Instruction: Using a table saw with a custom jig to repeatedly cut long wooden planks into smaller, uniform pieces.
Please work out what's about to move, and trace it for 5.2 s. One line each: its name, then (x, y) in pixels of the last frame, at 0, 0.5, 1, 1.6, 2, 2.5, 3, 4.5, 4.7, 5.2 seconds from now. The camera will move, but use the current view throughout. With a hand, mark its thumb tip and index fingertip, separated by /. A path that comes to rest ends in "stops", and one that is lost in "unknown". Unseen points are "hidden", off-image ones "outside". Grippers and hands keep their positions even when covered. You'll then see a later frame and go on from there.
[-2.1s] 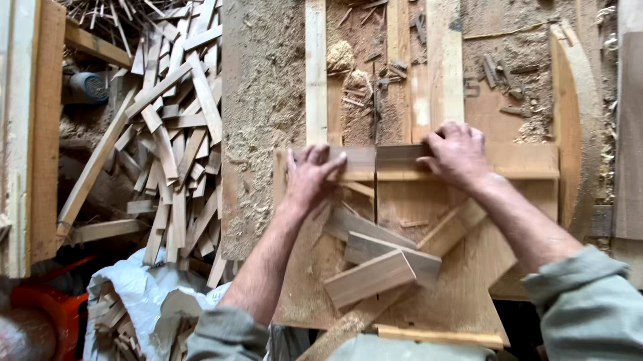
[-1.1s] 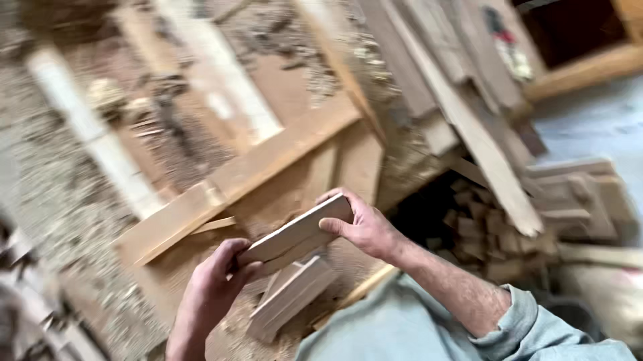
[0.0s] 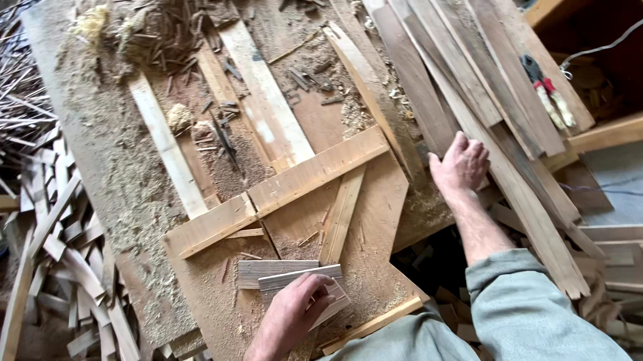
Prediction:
light brown wooden plank: (416, 85) (414, 122) (401, 169) (333, 227) (210, 244) (196, 237) (195, 236) (202, 231) (243, 210) (262, 200)
left hand: (333, 298)/(332, 286) (356, 277)/(351, 261) (383, 222)/(374, 201) (293, 268)/(291, 236) (225, 255)/(212, 223) (222, 249)/(208, 215) (246, 239)/(240, 209) (251, 226)/(244, 202) (290, 204)/(283, 182) (305, 191)/(301, 175)
right hand: (429, 157)/(456, 144) (429, 193)/(407, 189) (350, 304)/(355, 283) (378, 177)/(381, 168) (279, 205)/(285, 195) (265, 207)/(269, 203) (297, 204)/(296, 189) (340, 195)/(335, 190) (359, 199)/(354, 195) (311, 201)/(286, 162)

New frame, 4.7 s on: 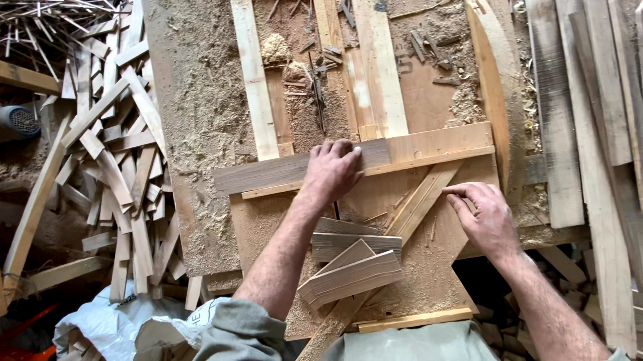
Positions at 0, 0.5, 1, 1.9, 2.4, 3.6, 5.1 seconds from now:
wooden crosscut sled jig: (370, 223) (370, 223) (366, 196) (374, 218) (374, 219) (364, 160) (378, 233)
light brown wooden plank: (303, 167) (328, 164) (318, 138) (291, 169) (367, 152) (358, 89) (379, 266)
short light brown wood piece: hidden hidden hidden (373, 150) (334, 286) stops
left hand: (357, 177)/(357, 153) (378, 169)/(379, 152) (291, 173)/(290, 139) (294, 189)/(295, 165) (367, 170)/(368, 155) (277, 132)/(273, 117) (276, 49)/(273, 57)
right hand: (446, 197)/(442, 191) (384, 182)/(374, 134) (373, 150)/(357, 120) (379, 151)/(381, 143) (411, 229)/(411, 221) (360, 113)/(348, 85) (378, 256)/(375, 247)

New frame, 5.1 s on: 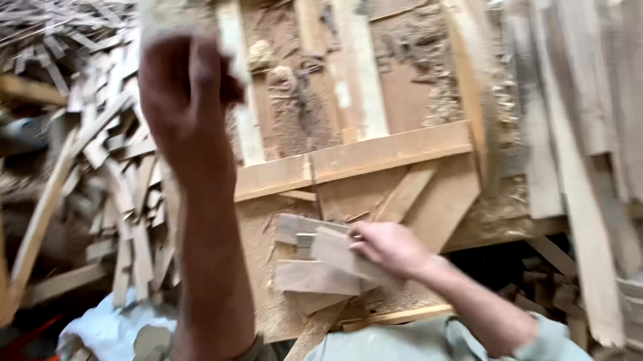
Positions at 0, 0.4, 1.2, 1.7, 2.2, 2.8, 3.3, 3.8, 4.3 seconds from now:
wooden crosscut sled jig: (352, 219) (352, 219) (352, 219) (352, 219) (352, 219) (352, 219) (342, 200) (339, 159) (347, 201)
light brown wooden plank: (354, 257) (338, 261) stops
dark gray saw-marked plank: hidden (632, 101) outside (245, 203) (210, 188) (217, 185) (212, 162) (205, 122) (213, 162)
left hand: (205, 43)/(208, 51) (308, 245)/(310, 241) (343, 247)/(346, 242) (239, 207)/(233, 205) (212, 192)/(210, 197) (289, 200)/(291, 166) (281, 182)/(285, 147) (275, 141)/(281, 108) (284, 183)/(286, 146)
right hand: (352, 246)/(350, 238) (499, 153)/(494, 151) outside (356, 202)/(354, 179) (315, 179)/(308, 170) (324, 184)/(311, 174) (361, 156)/(361, 146) (355, 115)/(355, 104) (360, 152)/(360, 147)

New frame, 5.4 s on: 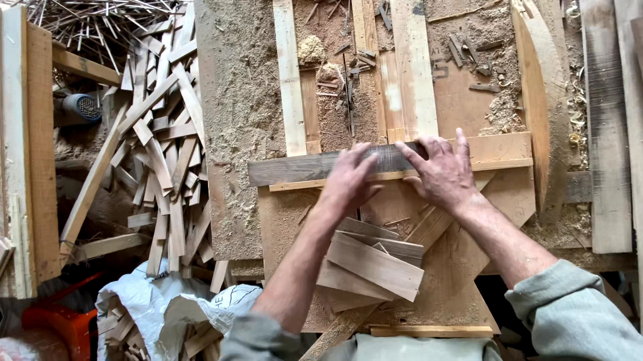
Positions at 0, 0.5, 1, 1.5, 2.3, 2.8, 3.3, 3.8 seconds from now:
wooden crosscut sled jig: (394, 225) (393, 183) (392, 174) (395, 228) (395, 228) (395, 228) (393, 197) (394, 165)
dark gray saw-marked plank: (340, 164) (339, 118) (340, 109) (306, 170) (377, 163) (378, 164) (373, 130) (375, 93)
short gray saw-marked wood piece: hidden hidden hidden (378, 271) (338, 259) stops
left hand: (379, 188)/(378, 157) (317, 151)/(326, 121) (316, 138)/(324, 113) (340, 177)/(341, 162) (404, 170)/(410, 154) (398, 180)/(399, 158) (329, 169)/(329, 143) (327, 131)/(331, 112)
right hand: (409, 181)/(402, 144) (408, 129)/(401, 102) (402, 114)/(400, 84) (396, 247)/(398, 239) (454, 241)/(451, 232) (409, 184)/(400, 146) (403, 148)/(392, 118) (405, 115)/(391, 88)

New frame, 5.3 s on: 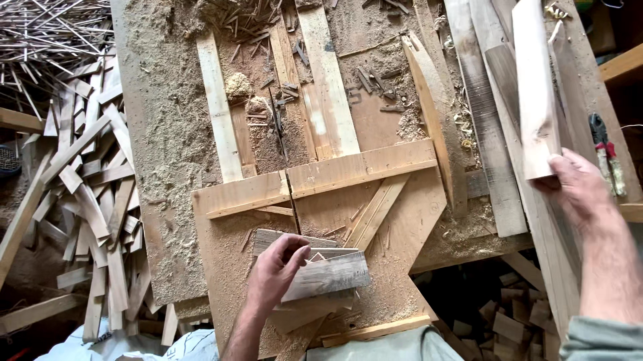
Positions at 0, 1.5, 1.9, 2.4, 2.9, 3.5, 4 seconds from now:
wooden crosscut sled jig: (327, 239) (327, 239) (327, 239) (327, 239) (330, 230) (326, 199) (324, 168)
pale knotted wooden plank: (537, 88) (214, 197) (213, 205) (213, 196) (214, 196) (209, 168) (205, 132)
left hand: (309, 250)/(308, 246) (236, 210)/(236, 179) (237, 195)/(253, 177) (266, 214)/(263, 179) (264, 212)/(271, 181) (259, 185)/(265, 152) (258, 152)/(264, 121)
right hand: (546, 162)/(547, 146) (304, 212)/(292, 192) (301, 195)/(296, 176) (301, 208)/(292, 189) (340, 190)/(336, 175) (334, 160)/(337, 153) (331, 129)/(332, 121)

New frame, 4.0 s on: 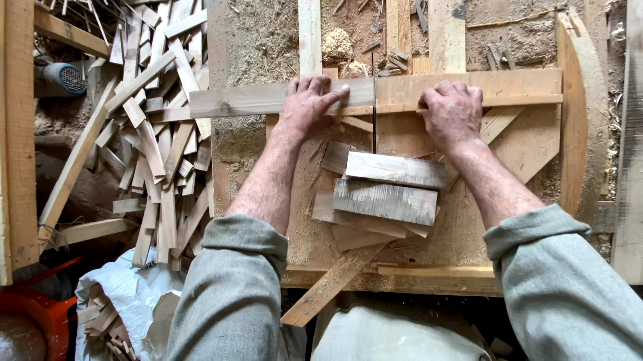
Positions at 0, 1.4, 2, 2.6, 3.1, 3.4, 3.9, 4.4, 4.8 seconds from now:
wooden crosscut sled jig: (410, 165) (405, 243) (402, 225) (405, 168) (409, 244) (409, 244) (409, 244) (406, 206) (410, 167)
pale knotted wooden plank: (281, 98) (359, 170) (353, 155) (355, 96) (334, 168) (399, 166) (404, 172) (400, 130) (403, 91)
short pale wood piece: hidden hidden hidden hidden (393, 254) (382, 272) stops
left hand: (333, 130)/(349, 96) (424, 174)/(430, 166) (318, 184)/(329, 157) (326, 129)/(331, 107) (343, 187)/(349, 169) (405, 184)/(413, 168) (385, 198)/(390, 173) (344, 164)/(352, 143) (346, 132)/(354, 106)
right hand: (422, 118)/(426, 109) (442, 206)/(455, 161) (414, 176)/(410, 143) (416, 116)/(412, 88) (417, 242)/(416, 234) (452, 251)/(452, 241) (412, 194)/(405, 157) (411, 154)/(403, 123) (415, 113)/(405, 85)

